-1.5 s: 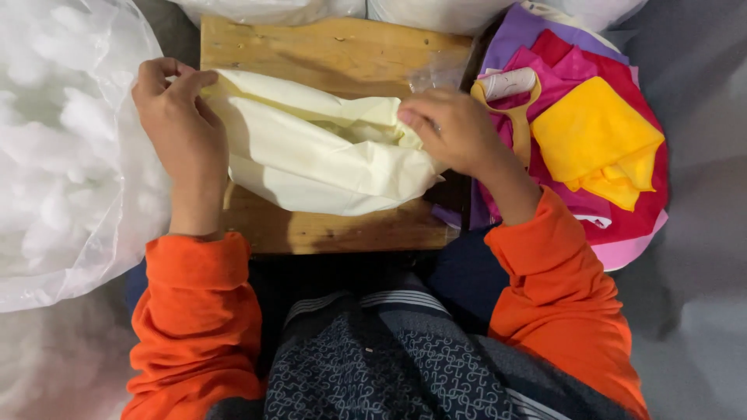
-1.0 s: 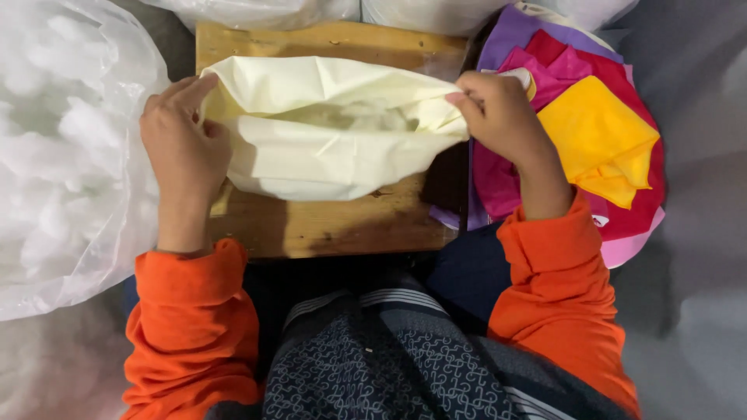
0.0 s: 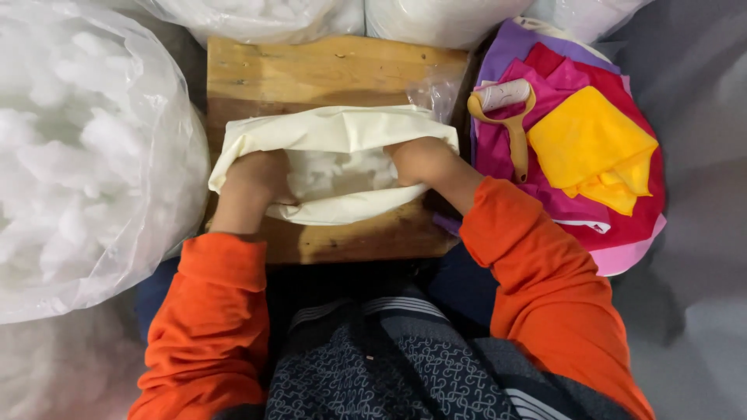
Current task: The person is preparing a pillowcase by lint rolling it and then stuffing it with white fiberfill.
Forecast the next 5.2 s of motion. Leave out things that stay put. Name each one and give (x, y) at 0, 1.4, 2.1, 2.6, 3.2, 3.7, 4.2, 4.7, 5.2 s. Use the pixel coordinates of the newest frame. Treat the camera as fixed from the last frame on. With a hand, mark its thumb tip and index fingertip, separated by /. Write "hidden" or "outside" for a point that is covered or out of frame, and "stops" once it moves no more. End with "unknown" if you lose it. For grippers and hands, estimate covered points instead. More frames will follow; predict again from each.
cream fabric pillowcase: (336, 163) (341, 159) (330, 142) (342, 152) stops
handful of white fiberfill: hidden hidden hidden hidden hidden outside outside (344, 150) (341, 147)
left hand: (292, 207)/(286, 176) (311, 157)/(316, 155) (303, 185)/(301, 159) (286, 96)/(284, 97) outside outside unknown
right hand: (398, 183)/(391, 156) (373, 189)/(354, 167) (379, 162)/(369, 138) (339, 49)/(333, 24) outside outside outside (357, 162)/(342, 143) (366, 156)/(348, 133)

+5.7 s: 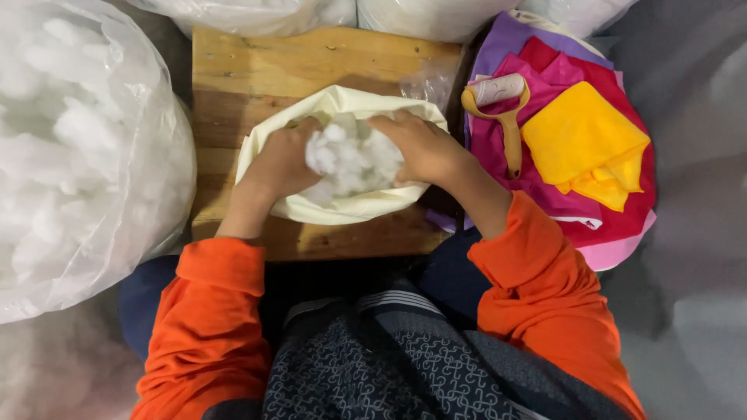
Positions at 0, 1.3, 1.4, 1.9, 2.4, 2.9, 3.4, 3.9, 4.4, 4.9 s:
handful of white fiberfill: (348, 154) (326, 150) (326, 152) (339, 129) (340, 155) (361, 156) (329, 154) (347, 150) (339, 151) (356, 158)
small white fiberfill tuft: hidden (309, 201) (309, 202) (322, 245) (322, 245) (322, 245) (325, 238) hidden hidden hidden
left hand: (322, 168)/(319, 137) (334, 157)/(329, 132) (338, 163)/(329, 142) (296, 139)/(296, 95) (346, 160)/(341, 130) (328, 149)/(320, 132) (319, 254)/(313, 243) (348, 188)/(336, 198) (335, 167)/(330, 149) (320, 143)/(310, 117)
right hand: (394, 178)/(371, 127) (356, 182)/(352, 116) (344, 177)/(340, 143) (405, 130)/(392, 116) (339, 175)/(331, 142) (404, 145)/(392, 130) (367, 190)/(344, 166) (391, 174)/(392, 135) (367, 169)/(362, 154) (405, 128)/(401, 99)

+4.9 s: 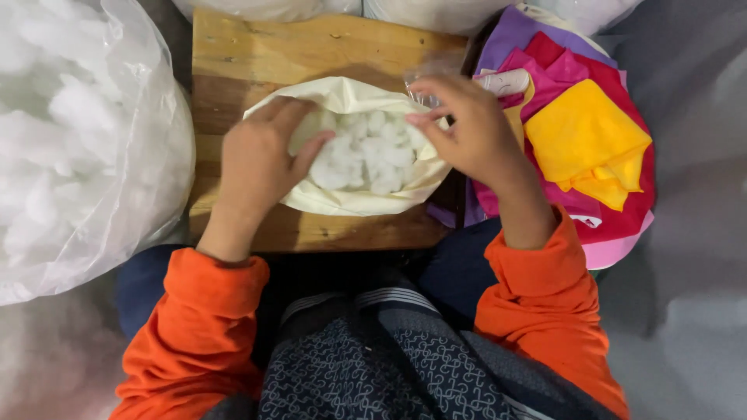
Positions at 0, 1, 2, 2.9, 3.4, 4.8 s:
cream fabric pillowcase: (347, 146) (369, 126) (345, 150) (342, 152) stops
left hand: (323, 136)/(314, 108) (256, 116)/(248, 59) (262, 179)/(244, 123) (300, 170)/(312, 137) (324, 170)/(321, 153) (325, 167)/(324, 149)
right hand: (411, 122)/(407, 92) (465, 90)/(475, 72) (457, 186)/(440, 132) (381, 167)/(373, 143) (378, 144)/(367, 125) (346, 168)/(338, 143)

